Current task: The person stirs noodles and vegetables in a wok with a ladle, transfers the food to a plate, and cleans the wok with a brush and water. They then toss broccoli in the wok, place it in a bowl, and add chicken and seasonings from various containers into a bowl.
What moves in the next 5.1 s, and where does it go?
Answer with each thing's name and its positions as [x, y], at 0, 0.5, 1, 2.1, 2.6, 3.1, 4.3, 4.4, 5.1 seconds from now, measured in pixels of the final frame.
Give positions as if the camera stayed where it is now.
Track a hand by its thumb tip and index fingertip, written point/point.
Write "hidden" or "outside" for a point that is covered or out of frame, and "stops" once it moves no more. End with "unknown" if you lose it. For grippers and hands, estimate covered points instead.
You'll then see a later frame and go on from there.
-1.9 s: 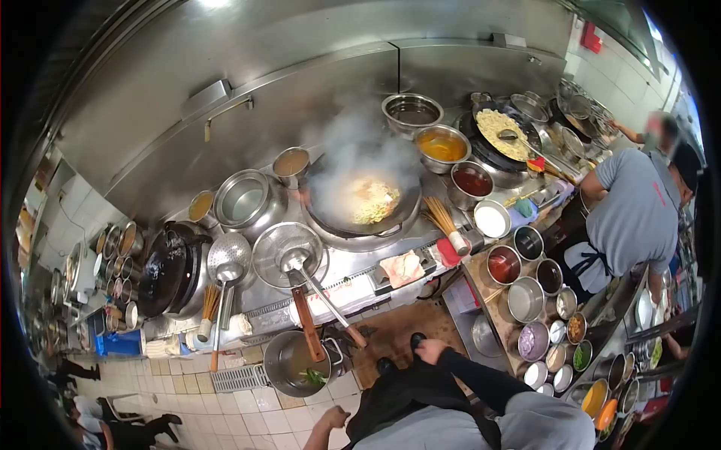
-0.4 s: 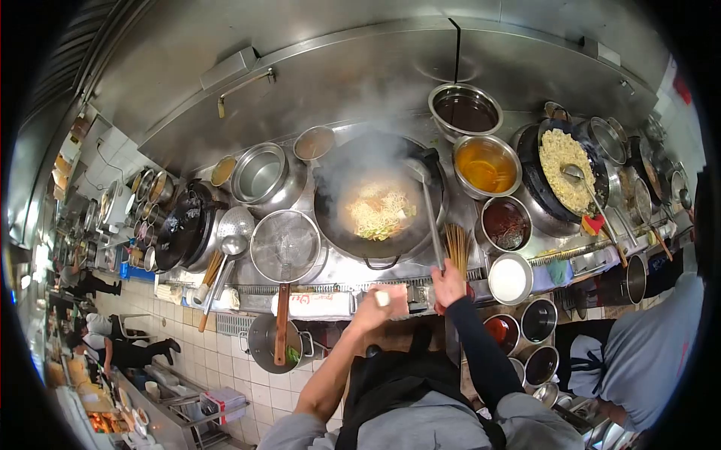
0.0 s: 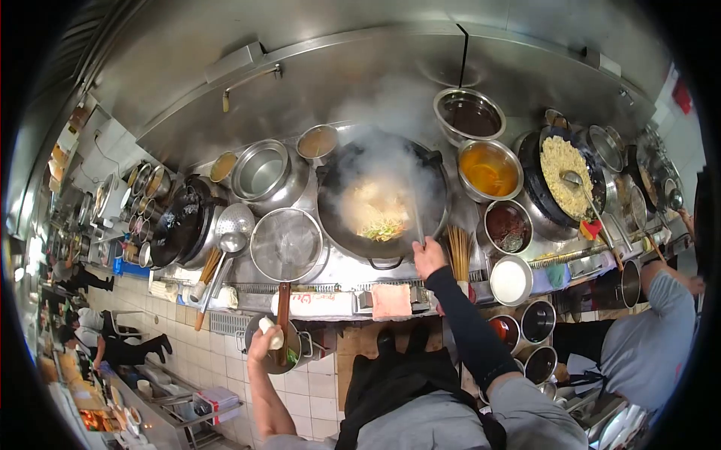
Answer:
black wok: [382, 199] [382, 199] [382, 199] [383, 199] [377, 218] [374, 217] [377, 202] [378, 201] [374, 240]
long steel ladle: [416, 208] [414, 234] [420, 242] [386, 233] [406, 256] [406, 268] [380, 210] [378, 230] [406, 247]
small white cloth: [272, 332] [273, 322] [274, 318] [373, 261] [371, 289] [365, 282] [365, 262] [366, 263] [373, 316]
mesh strainer with wooden handle: [286, 253] [276, 238] [279, 244] [287, 254] stops
left hand: [276, 327]/[277, 327] [276, 314]/[281, 315] [278, 313]/[284, 316] [383, 252]/[383, 257] [379, 286]/[379, 288] [375, 277]/[376, 280] [378, 258]/[377, 261] [376, 256]/[377, 259] [383, 313]/[385, 317]
right hand: [415, 242]/[420, 248] [448, 293]/[452, 280] [435, 310]/[439, 300] [409, 282]/[414, 275] [439, 312]/[439, 303] [440, 326]/[439, 314] [395, 253]/[397, 247] [413, 277]/[411, 264] [430, 311]/[432, 294]

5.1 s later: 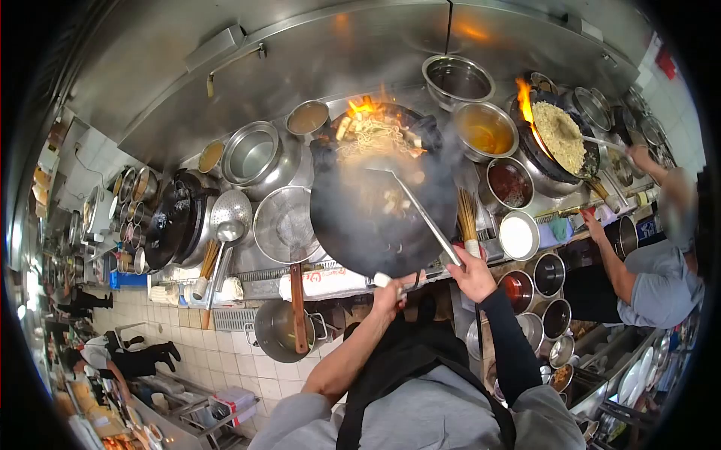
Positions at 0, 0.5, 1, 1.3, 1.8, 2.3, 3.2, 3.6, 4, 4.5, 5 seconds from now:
black wok: [383, 205] [381, 186] [379, 165] [381, 165] [382, 163] [380, 182] [380, 188] [381, 166] [381, 166] [389, 167] [384, 195]
long steel ladle: [417, 208] [403, 206] [432, 208] [425, 188] [392, 206] [416, 223] [432, 227] [434, 192] [419, 165] [417, 221] [418, 209]
small white cloth: [389, 285] [386, 269] [376, 234] [361, 301] [376, 232] [379, 248] [380, 255] [381, 261] [357, 280] [383, 237] [384, 279]
left hand: [399, 280]/[402, 284] [396, 266]/[398, 270] [378, 221]/[386, 231] [366, 290]/[375, 293] [384, 219]/[389, 228] [389, 241]/[391, 243] [387, 248]/[389, 250] [377, 244]/[385, 252] [351, 266]/[365, 273] [390, 229]/[390, 233] [393, 275]/[394, 278]
right hand: [452, 268]/[451, 251] [441, 262]/[441, 245] [466, 260]/[466, 252] [433, 234]/[434, 233] [440, 246]/[437, 230] [458, 277]/[455, 272] [479, 295]/[475, 272] [450, 253]/[447, 245] [420, 214]/[419, 213] [459, 280]/[458, 259] [449, 268]/[449, 251]

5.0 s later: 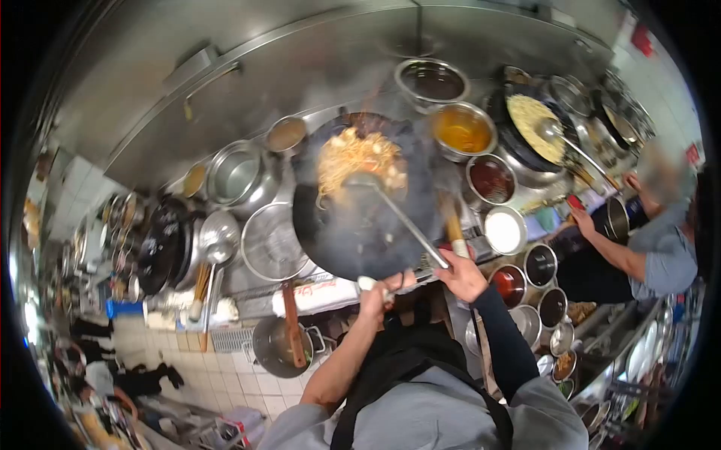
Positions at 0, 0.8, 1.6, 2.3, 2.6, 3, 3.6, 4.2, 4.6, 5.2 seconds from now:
black wok: [365, 205] [358, 186] [359, 174] [360, 176] [360, 176] [361, 176] [359, 198] [361, 194] [360, 199] [361, 178]
long steel ladle: [400, 215] [421, 243] [393, 221] [394, 206] [396, 210] [401, 218] [392, 238] [390, 231] [387, 238] [399, 230]
small white cloth: [374, 287] [359, 251] [359, 240] [359, 241] [359, 240] [359, 241] [349, 250] [358, 260] [351, 256] [357, 242]
left hand: [383, 283]/[384, 285] [369, 244]/[372, 248] [369, 232]/[371, 235] [369, 232]/[370, 237] [369, 232]/[370, 238] [369, 230]/[370, 237] [356, 243]/[361, 243] [366, 252]/[368, 255] [358, 247]/[362, 250] [367, 238]/[371, 241]
right hand: [436, 271]/[435, 254] [479, 297]/[473, 275] [425, 277]/[419, 265] [435, 260]/[433, 247] [432, 259]/[432, 250] [440, 258]/[441, 250] [440, 280]/[438, 270] [430, 285]/[431, 265] [436, 293]/[434, 273] [438, 283]/[436, 269]

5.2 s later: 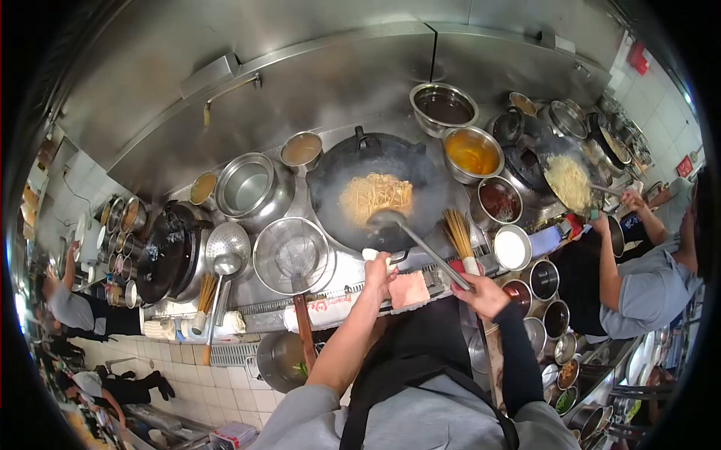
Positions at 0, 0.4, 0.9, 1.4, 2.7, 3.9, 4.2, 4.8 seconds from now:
long steel ladle: [422, 245] [415, 205] [418, 217] [411, 241] [432, 253] [364, 218] [347, 217] [415, 241]
small white cloth: [376, 258] [386, 318] [350, 326] [393, 287] [410, 276] [343, 252] [329, 258] [373, 316]
handful of green onions: hidden hidden hidden hidden [567, 396] [559, 291] [380, 195] [380, 195]
left hand: [387, 254]/[390, 257] [388, 300]/[390, 312] [358, 320]/[360, 325] [379, 271]/[405, 272] [413, 254]/[422, 268] [343, 241]/[352, 245] [324, 246]/[336, 249] [385, 314]/[395, 313]
right hand: [460, 295]/[457, 282] [432, 246]/[431, 246] [467, 246]/[460, 226] [411, 293]/[410, 288] [556, 399]/[560, 395] [548, 284]/[545, 280] [443, 177]/[442, 172] [430, 279]/[433, 278]

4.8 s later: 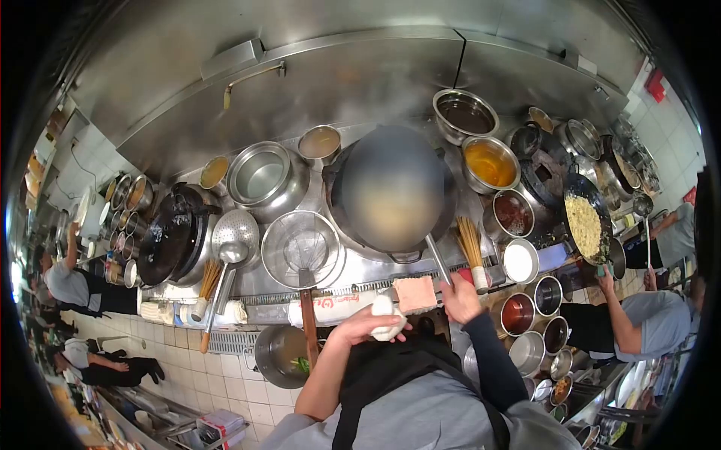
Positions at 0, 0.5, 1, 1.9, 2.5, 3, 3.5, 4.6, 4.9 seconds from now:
black wok: [392, 192] [392, 192] [401, 221] [402, 237] [405, 221] [404, 193] [404, 193] [401, 194] [411, 224]
long steel ladle: [431, 246] [432, 225] [459, 258] [447, 240] [455, 222] [466, 211] [507, 191] [430, 240] [454, 246]
small white cloth: [385, 318] [389, 279] [409, 291] [401, 312] [401, 299] [403, 293] [367, 332] [396, 258] [408, 285]
left hand: [397, 318]/[407, 317] [376, 259]/[395, 270] [418, 276]/[420, 278] [412, 308]/[414, 310] [411, 293]/[412, 296] [400, 276]/[406, 283] [373, 322]/[377, 323] [407, 252]/[407, 257] [420, 277]/[421, 278]
right hand: [443, 286]/[446, 285] [448, 270]/[455, 268] [489, 300]/[483, 287] [479, 293]/[479, 280] [486, 293]/[483, 278] [471, 281]/[472, 276] [509, 228]/[512, 227] [476, 278]/[476, 263] [498, 303]/[487, 296]

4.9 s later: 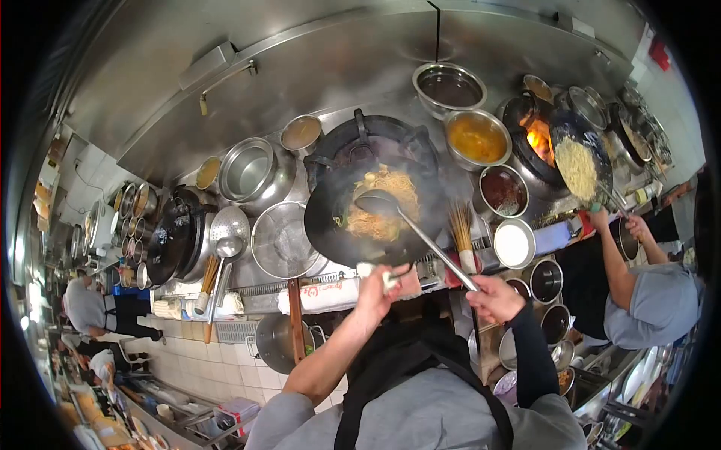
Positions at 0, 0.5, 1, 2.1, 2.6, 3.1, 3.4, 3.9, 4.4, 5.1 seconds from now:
black wok: [373, 211] [377, 223] [373, 206] [375, 177] [374, 197] [373, 192] [372, 195] [372, 177] [373, 177] [372, 199]
long steel ladle: [419, 233] [409, 236] [425, 229] [396, 225] [412, 223] [411, 218] [433, 234] [419, 192] [380, 210] [413, 215]
small white cloth: [376, 274] [378, 294] [373, 280] [368, 243] [377, 272] [373, 268] [367, 263] [372, 294] [373, 248] [380, 279]
left hand: [388, 265]/[390, 267] [389, 287]/[390, 290] [382, 274]/[386, 277] [380, 237]/[382, 242] [385, 268]/[388, 271] [382, 264]/[384, 267] [377, 257]/[381, 261] [368, 283]/[377, 290] [375, 232]/[383, 244] [390, 274]/[394, 277]
right hand: [470, 296]/[459, 287] [462, 294]/[455, 278] [478, 288]/[476, 266] [451, 270]/[443, 248] [454, 279]/[449, 275] [452, 274]/[450, 265] [491, 287]/[491, 279] [420, 244]/[429, 242] [415, 245]/[419, 240] [452, 271]/[449, 270]

